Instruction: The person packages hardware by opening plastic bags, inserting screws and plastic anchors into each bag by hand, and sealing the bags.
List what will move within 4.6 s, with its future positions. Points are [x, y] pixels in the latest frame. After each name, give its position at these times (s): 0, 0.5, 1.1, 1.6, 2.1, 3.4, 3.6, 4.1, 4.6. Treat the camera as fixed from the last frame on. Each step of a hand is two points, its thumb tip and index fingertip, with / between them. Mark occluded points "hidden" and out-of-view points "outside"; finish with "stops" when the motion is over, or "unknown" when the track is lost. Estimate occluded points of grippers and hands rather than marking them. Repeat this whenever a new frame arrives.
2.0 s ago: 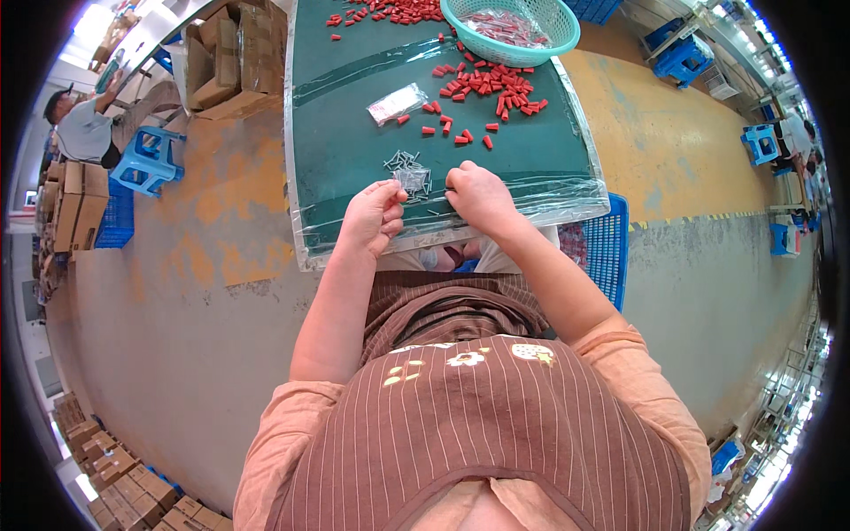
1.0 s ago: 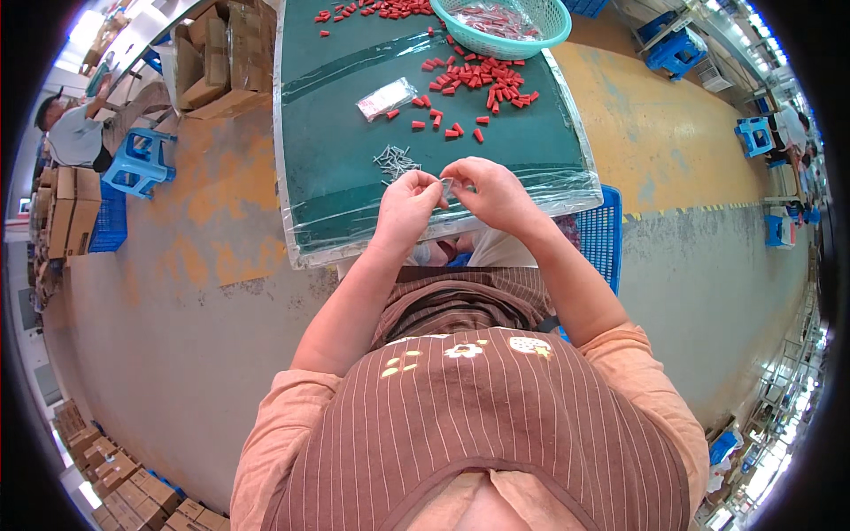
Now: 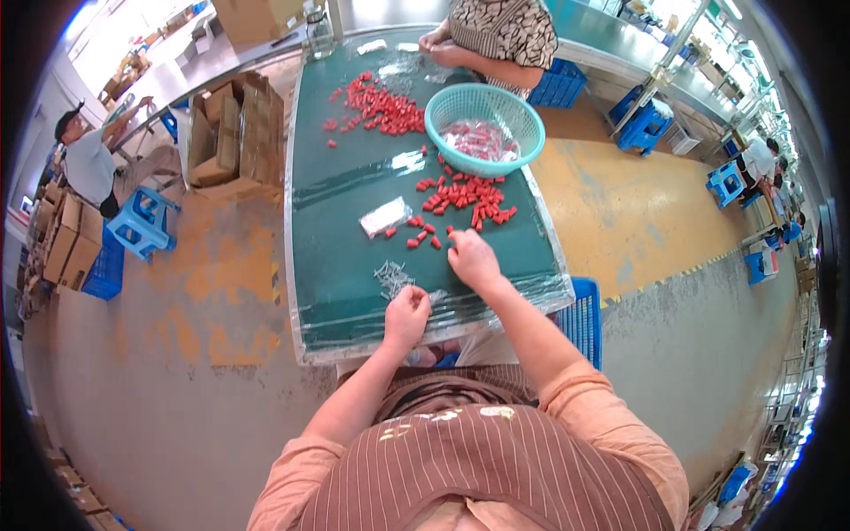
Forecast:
small clear zip bag: [436, 297] [418, 296] [424, 290] [440, 294] [447, 296] [440, 293] [441, 291] [449, 295] [453, 300]
red plastic anchor: hidden hidden hidden [478, 245] [450, 294] hidden hidden hidden hidden
red plastic anchor: hidden hidden hidden hidden [474, 252] [454, 247] [459, 259] [452, 294] [452, 305]
left hand: [425, 297]/[424, 300] [411, 298]/[410, 300] [415, 292]/[414, 294] [431, 292]/[428, 294] [445, 297]/[443, 297] [435, 293]/[432, 293] [438, 293]/[436, 292] [446, 293]/[443, 297] [451, 293]/[447, 294]
right hand: [451, 249]/[452, 240] [419, 239]/[419, 237] [456, 245]/[456, 236] [473, 257]/[473, 254] [458, 297]/[460, 292] [464, 246]/[461, 242] [468, 261]/[469, 257] [461, 293]/[460, 288] [467, 304]/[461, 300]

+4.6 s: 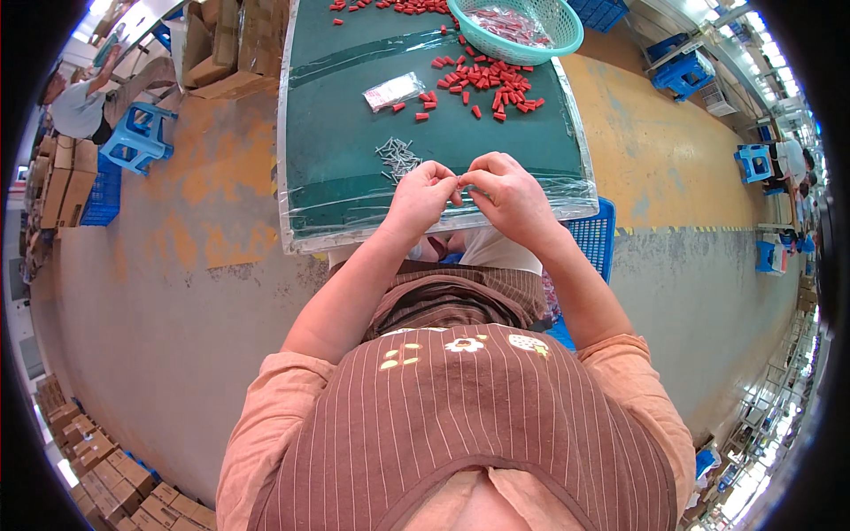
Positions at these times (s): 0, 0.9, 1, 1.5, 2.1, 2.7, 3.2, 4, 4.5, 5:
small clear zip bag: [462, 187] [472, 190] [470, 192] [474, 186] [476, 191] [478, 209] [473, 220] [468, 213] [470, 209] [483, 183]
left hand: [460, 179]/[455, 181] [461, 189]/[457, 190] [461, 188]/[458, 190] [462, 193]/[460, 192] [478, 192]/[475, 188] [476, 203]/[476, 203] [472, 216]/[469, 224] [472, 210]/[470, 214] [472, 208]/[468, 211] [466, 190]/[465, 175]
right hand: [478, 192]/[471, 187] [490, 191]/[489, 178] [483, 195]/[482, 180] [489, 192]/[489, 188] [485, 195]/[485, 188] [491, 212]/[486, 201] [484, 229]/[477, 218] [480, 217]/[476, 213] [481, 214]/[475, 208] [501, 185]/[502, 182]

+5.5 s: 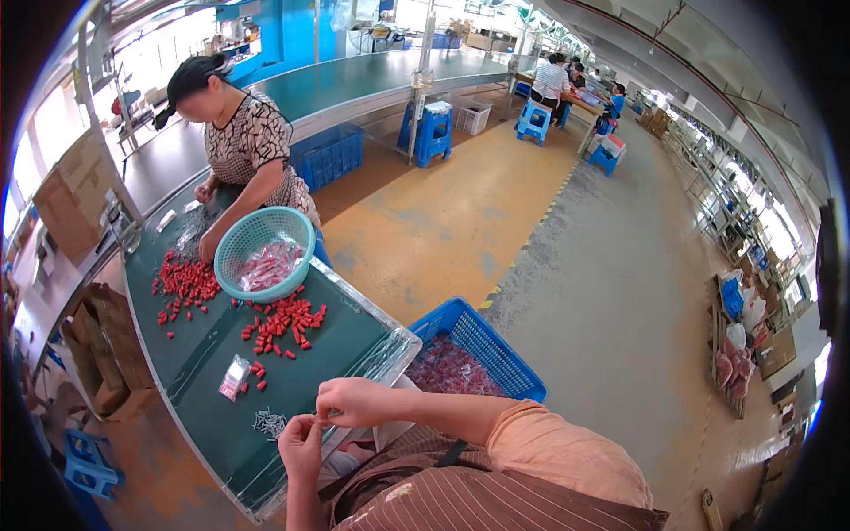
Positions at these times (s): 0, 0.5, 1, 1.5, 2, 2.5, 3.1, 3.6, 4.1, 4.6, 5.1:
small clear zip bag: hidden hidden hidden hidden hidden hidden hidden hidden hidden [342, 423] [339, 404]
left hand: [319, 423]/[319, 423] [322, 430]/[321, 432] [330, 420]/[329, 419] [327, 425]/[326, 427] [329, 422]/[332, 420] [326, 419]/[327, 408] [326, 415]/[330, 404] [322, 418]/[325, 427] [342, 409]/[341, 425] [332, 418]/[338, 423] [324, 413]/[325, 413]
right hand: [331, 422]/[330, 418] [334, 421]/[333, 415] [341, 406]/[328, 389] [333, 423]/[324, 407] [412, 385]/[406, 375] [339, 441]/[341, 429] [338, 428]/[339, 422] [338, 422]/[334, 415] [347, 406]/[340, 410] [342, 412]/[340, 414] [346, 390]/[351, 393]

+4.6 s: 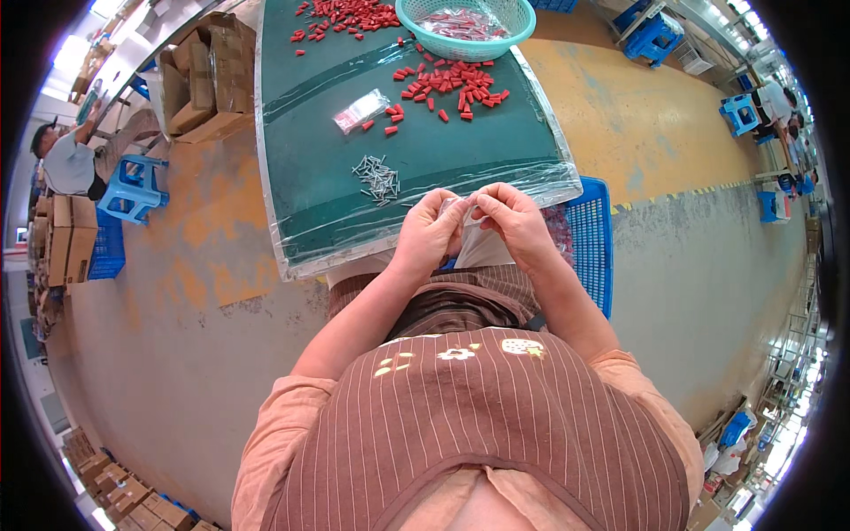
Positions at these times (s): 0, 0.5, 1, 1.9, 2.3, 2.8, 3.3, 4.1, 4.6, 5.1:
small clear zip bag: [469, 212] [475, 192] [461, 205] [462, 188] [470, 207] [468, 193] [463, 195] [453, 208] [440, 202] [392, 207]
folded bunch of clear zip bags: hidden hidden hidden hidden hidden hidden hidden [426, 210] [416, 212] [376, 223]
left hand: [463, 201]/[464, 210] [452, 191]/[452, 192] [454, 214]/[454, 213] [450, 200]/[447, 206] [469, 206]/[469, 211] [464, 197]/[465, 197] [462, 203]/[461, 203] [454, 210]/[450, 216] [436, 204]/[434, 210] [392, 217]/[393, 223]
right hand: [476, 201]/[472, 202] [494, 182]/[497, 188] [468, 212]/[464, 190] [481, 186]/[483, 165] [475, 203]/[476, 202] [471, 194]/[475, 190] [472, 192]/[469, 191] [462, 207]/[460, 204] [448, 219]/[447, 217] [410, 188]/[408, 183]

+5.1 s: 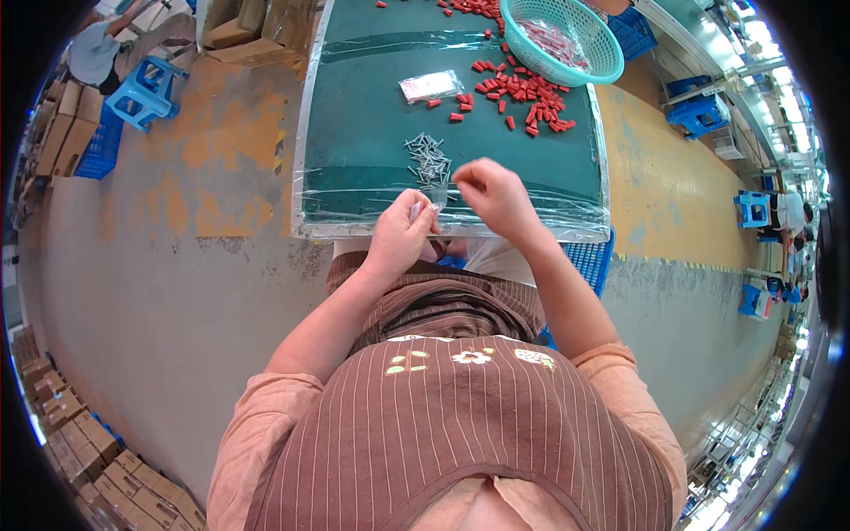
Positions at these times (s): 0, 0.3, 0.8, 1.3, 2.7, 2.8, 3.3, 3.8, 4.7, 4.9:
small clear zip bag: [437, 199] [429, 199] [428, 197] [423, 195] [439, 177] [435, 175] [418, 175] [421, 182] [418, 180] [429, 177]
folded bunch of clear zip bags: [416, 210] [397, 208] [395, 205] [390, 202] [408, 165] [402, 164] [389, 167] [387, 174] [385, 174] [398, 170]
small silver screw: hidden hidden hidden [429, 132] [441, 174] hidden hidden hidden hidden hidden
small silver screw: hidden hidden hidden hidden hidden hidden hidden hidden [426, 129] [415, 157]
left hand: [434, 209]/[433, 216] [417, 210]/[415, 215] [416, 207]/[410, 213] [410, 204]/[404, 209] [432, 171]/[428, 179] [426, 170]/[422, 178] [402, 168]/[400, 175] [409, 174]/[405, 181] [403, 178]/[402, 184] [418, 173]/[416, 180]
right hand: [462, 187]/[460, 181] [433, 143]/[425, 138] [445, 148]/[443, 142] [439, 136]/[437, 131] [450, 179]/[444, 172] [449, 179]/[445, 177] [429, 136]/[429, 131] [449, 135]/[445, 128] [430, 139]/[426, 132] [429, 163]/[424, 155]

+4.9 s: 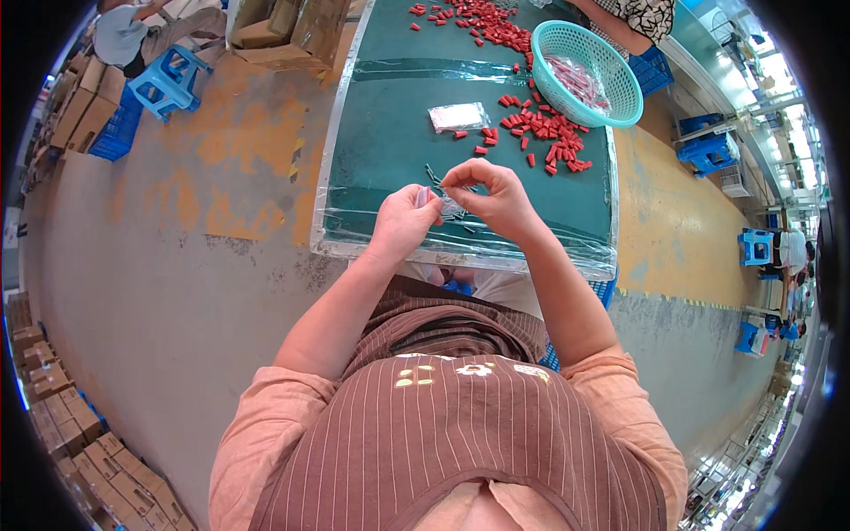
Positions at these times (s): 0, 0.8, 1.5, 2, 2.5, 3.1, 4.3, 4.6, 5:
small clear zip bag: [450, 206] [461, 207] [453, 200] [454, 198] [474, 206] [473, 200] [484, 211] [488, 207] [497, 219]
folded bunch of clear zip bags: [421, 196] [436, 195] [421, 191] [421, 187] [460, 212] [446, 194] [459, 198] stops
red plastic anchors: [490, 137] [490, 137] [483, 150] [496, 158] [486, 207] [494, 191] [500, 217] [501, 209] [510, 224]
small silver screw: [440, 186] [459, 199] hidden hidden hidden hidden hidden hidden hidden
left hand: [440, 201]/[437, 207] [456, 198]/[452, 206] [440, 195]/[437, 200] [441, 193]/[439, 200] [472, 209]/[467, 202] [467, 199]/[461, 207] [483, 202]/[480, 211] [484, 199]/[480, 208] [487, 213]/[486, 220]
right hand: [453, 193]/[449, 185] [474, 210]/[473, 201] [487, 156]/[486, 143] [500, 164]/[506, 161] [477, 213]/[479, 222] [489, 201]/[491, 192] [504, 220]/[505, 207] [503, 220]/[503, 209] [510, 230]/[514, 224]

